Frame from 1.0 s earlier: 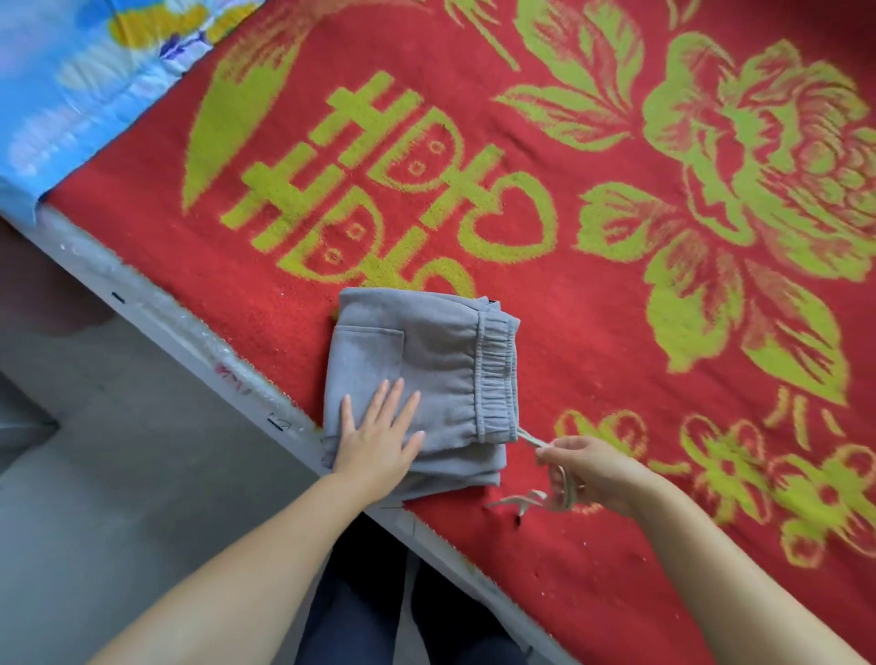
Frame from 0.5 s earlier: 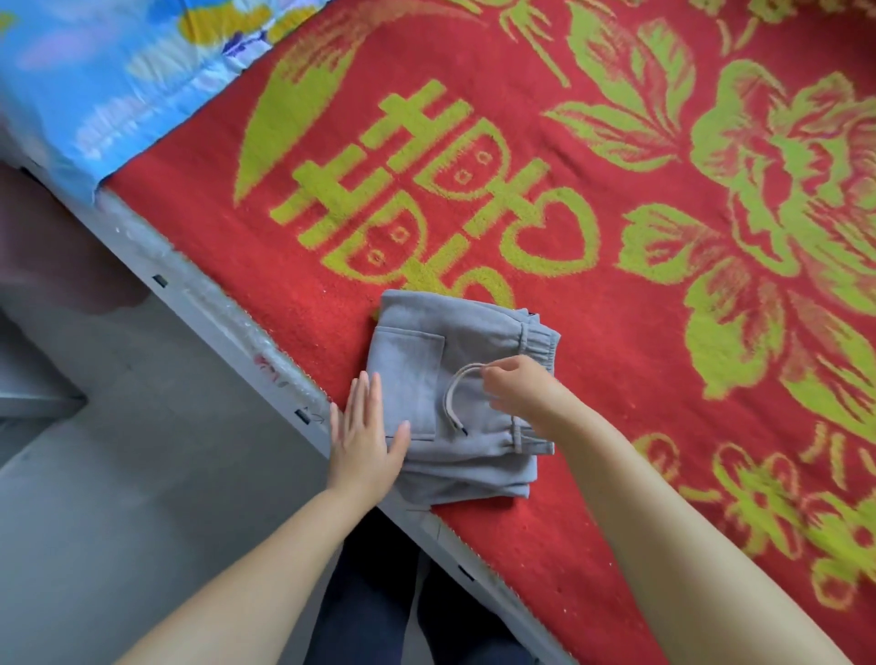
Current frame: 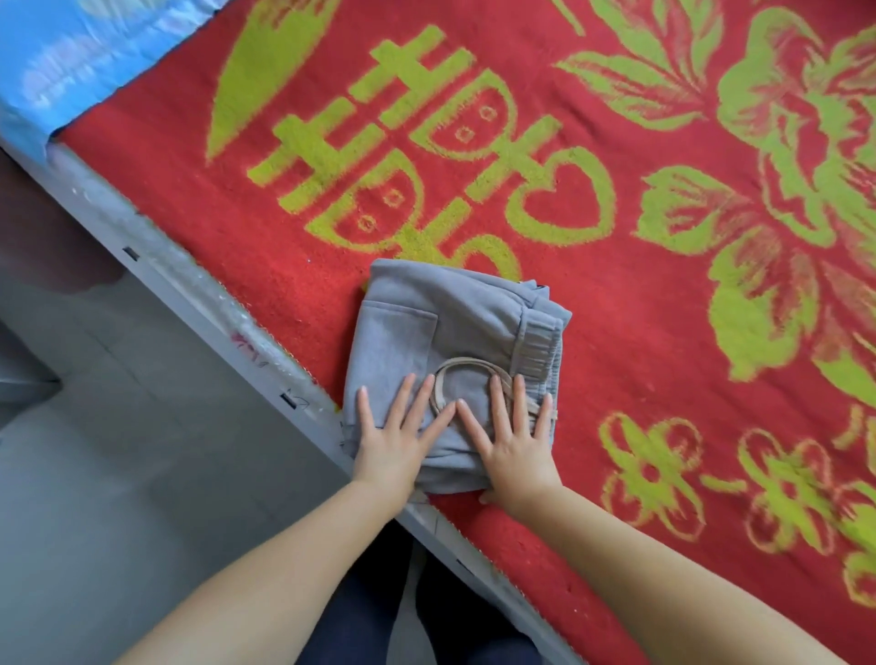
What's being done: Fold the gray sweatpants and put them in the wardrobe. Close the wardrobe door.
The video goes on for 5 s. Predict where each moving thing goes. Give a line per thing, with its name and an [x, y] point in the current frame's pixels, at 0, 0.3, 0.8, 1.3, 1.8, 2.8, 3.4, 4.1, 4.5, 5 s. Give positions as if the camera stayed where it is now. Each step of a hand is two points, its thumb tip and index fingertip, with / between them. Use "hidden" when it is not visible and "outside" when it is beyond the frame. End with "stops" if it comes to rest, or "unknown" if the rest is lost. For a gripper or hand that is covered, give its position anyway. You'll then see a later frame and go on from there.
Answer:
gray sweatpants: [456, 373] [456, 372] [450, 391] outside hidden outside outside outside outside outside
left hand: [421, 467]/[447, 393] [365, 438]/[414, 380] [325, 429]/[392, 356] outside outside outside outside outside outside unknown
right hand: [473, 490]/[465, 392] [497, 436]/[469, 397] [516, 390]/[479, 340] outside outside outside outside outside outside unknown

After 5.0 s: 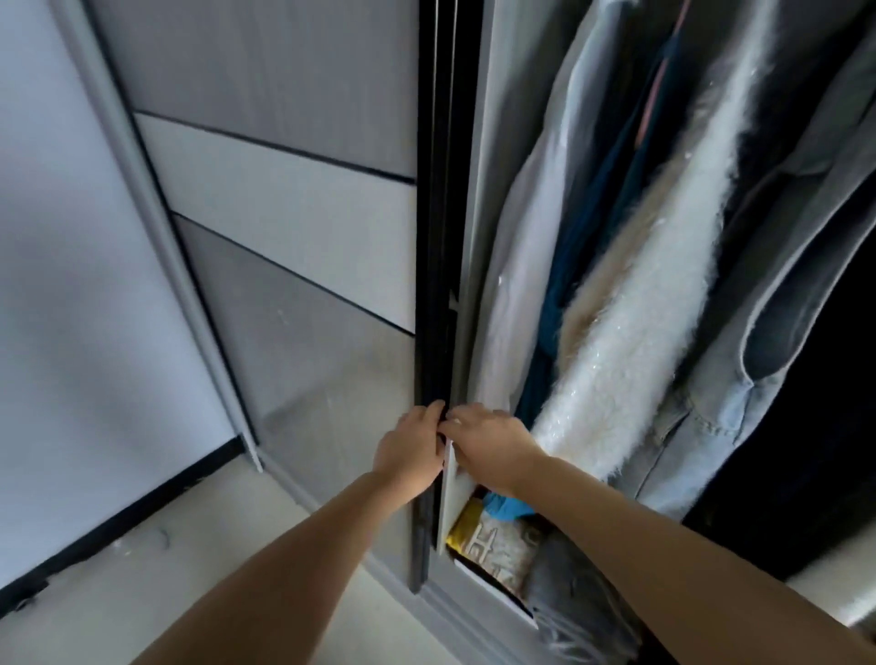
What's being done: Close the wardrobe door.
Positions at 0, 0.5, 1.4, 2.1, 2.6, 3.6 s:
gray sliding wardrobe door with white stripe: [294, 236] [278, 180] [281, 174] [459, 245] [680, 321] outside
left hand: [438, 430]/[441, 396] [422, 282]/[411, 234] [444, 275]/[450, 234] [721, 389]/[784, 355] outside unknown
right hand: [456, 444]/[441, 423] [421, 193]/[390, 175] [470, 181]/[457, 183] outside/[851, 326] outside outside

